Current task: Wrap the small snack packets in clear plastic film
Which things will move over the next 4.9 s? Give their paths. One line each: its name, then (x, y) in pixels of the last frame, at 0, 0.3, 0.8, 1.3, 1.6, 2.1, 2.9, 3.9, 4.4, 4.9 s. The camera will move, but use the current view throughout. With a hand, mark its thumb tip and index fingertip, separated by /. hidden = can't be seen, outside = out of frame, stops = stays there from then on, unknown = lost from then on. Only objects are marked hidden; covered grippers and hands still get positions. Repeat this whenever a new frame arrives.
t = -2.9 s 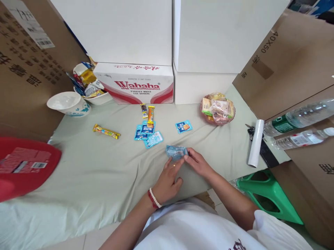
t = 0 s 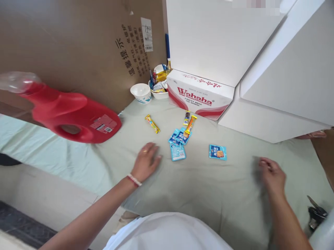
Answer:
blue cracker packet: (218, 152) (195, 150) (198, 134) (198, 135) stops
long yellow snack bar: (153, 124) (153, 124) (172, 118) (177, 123) stops
white paper cup with blue print: (141, 93) (141, 93) (141, 93) (143, 98) (164, 150) (166, 155) (184, 137) hidden hidden hidden
crumpled clear plastic film sheet: hidden hidden hidden (143, 96) (163, 149) (164, 154) (208, 121) stops
white rectangular dish: (160, 93) (160, 93) (160, 93) (160, 93) (160, 93) (160, 93) (160, 93) (160, 93) (160, 92) (148, 133)
bunch of assorted snack packets: (160, 81) (160, 81) (160, 81) (160, 81) (160, 81) (160, 81) (160, 81) (160, 81) (158, 81) (148, 124)
left hand: (159, 159)/(159, 150) (187, 151)/(185, 141) (178, 125)/(177, 119) (144, 108)/(146, 109) (155, 166)/(162, 163) (151, 167)/(156, 157) (154, 167)/(158, 163) (136, 150)/(137, 147) (163, 96)/(160, 94) (142, 144)/(143, 146)

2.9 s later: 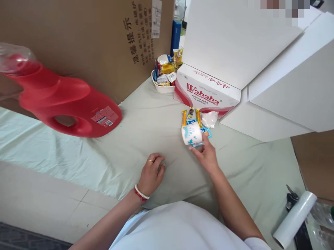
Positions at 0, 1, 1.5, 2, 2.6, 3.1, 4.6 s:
white rectangular dish: (163, 85) (163, 85) (165, 85) (154, 128) (200, 121) (230, 163) (246, 153)
bunch of assorted snack packets: (165, 74) (165, 74) (164, 74) (155, 120) (190, 108) (201, 128) (201, 128)
left hand: (163, 163)/(166, 159) (144, 146)/(145, 143) (168, 90)/(164, 87) (149, 140)/(149, 142) (189, 122)/(184, 128) (212, 158)/(216, 156) (177, 72)/(177, 74)

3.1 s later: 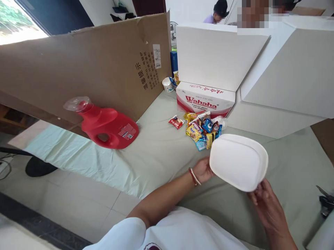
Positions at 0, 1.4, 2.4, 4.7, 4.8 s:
white rectangular dish: (239, 162) (257, 149) stops
clear plastic dish: hidden (179, 85) (178, 139) (284, 149) (284, 149)
bunch of yellow, pink and green snack packets: (175, 78) (176, 78) (182, 119) (209, 118) (209, 118)
white paper cup with blue print: (168, 85) (168, 85) (168, 85) (163, 89) (163, 93)
yellow cake packet: hidden hidden (176, 118) (225, 156) (225, 156)
left hand: (216, 157)/(221, 156) (179, 87)/(179, 89) (172, 141)/(174, 141) (165, 96)/(165, 95) (163, 104)/(165, 103)

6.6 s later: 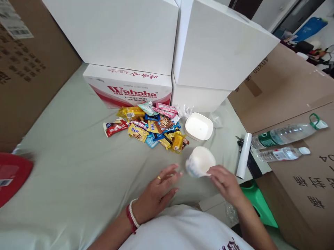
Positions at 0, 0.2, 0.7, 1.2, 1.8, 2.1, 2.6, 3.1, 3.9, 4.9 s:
crumpled clear plastic film sheet: hidden hidden hidden hidden (180, 114) (174, 133) (160, 167) (155, 169) (148, 181) (153, 184)
white paper cup with blue print: (200, 162) (231, 143) (236, 94) (230, 97) stops
left hand: (172, 186)/(181, 178) (164, 183)/(170, 179) (144, 196)/(148, 189) (127, 202)/(134, 203) (131, 207)/(139, 209) (140, 187)/(146, 189) (158, 174)/(161, 175) (153, 174)/(156, 172) (140, 191)/(148, 191) (146, 200)/(144, 198)
right hand: (212, 175)/(206, 172) (237, 152)/(236, 151) (239, 98)/(244, 96) (212, 143)/(211, 141) (180, 109)/(181, 110) (180, 136)/(182, 137) (160, 172)/(161, 169) (170, 147)/(170, 146) (154, 186)/(158, 187) (153, 196)/(156, 190)

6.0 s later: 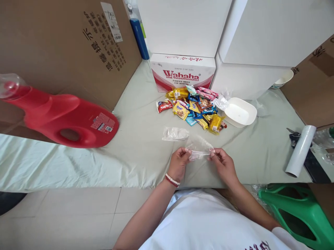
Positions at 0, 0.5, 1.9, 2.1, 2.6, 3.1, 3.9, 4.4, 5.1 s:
crumpled clear plastic film sheet: (196, 147) (194, 145) (197, 158) (198, 158) (199, 153) (187, 145) (185, 141) (181, 143) (183, 143)
left hand: (194, 151)/(188, 154) (196, 162)/(192, 165) (182, 165)/(180, 168) (189, 172)/(187, 173) (184, 146)/(181, 154) (160, 145)/(159, 153) (163, 149)/(162, 141) (167, 146)/(169, 152) (167, 146)/(166, 146)
right hand: (210, 155)/(209, 155) (200, 146)/(201, 146) (213, 158)/(208, 156) (203, 156)/(202, 152) (209, 144)/(210, 146) (212, 142)/(213, 145) (209, 139)/(209, 141) (199, 139)/(192, 136) (185, 154)/(183, 154)

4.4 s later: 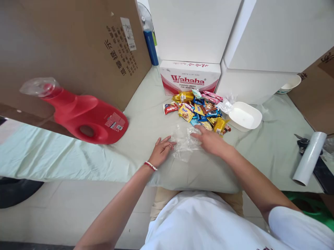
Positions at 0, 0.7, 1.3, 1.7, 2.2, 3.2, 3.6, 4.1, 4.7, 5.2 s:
crumpled clear plastic film sheet: (185, 141) (188, 141) (190, 151) (190, 151) (190, 151) (188, 144) (184, 144) (181, 142) (183, 140) (183, 139)
yellow cake packet: (220, 126) (220, 126) (220, 126) (250, 115) (186, 151) (188, 148) stops
left hand: (171, 146)/(173, 151) (171, 146)/(170, 146) (176, 158)/(180, 143) (177, 161)/(178, 143) (171, 163)/(169, 150) (184, 167)/(177, 151) (159, 143)/(159, 144) (161, 151)/(161, 155) (154, 156)/(153, 143) (184, 149)/(190, 143)
right hand: (203, 140)/(196, 137) (189, 155)/(186, 155) (218, 131)/(225, 120) (246, 122)/(259, 105) (196, 158)/(186, 147) (204, 140)/(205, 142) (207, 138)/(208, 141) (207, 138)/(209, 142) (210, 131)/(211, 134) (190, 130)/(190, 129)

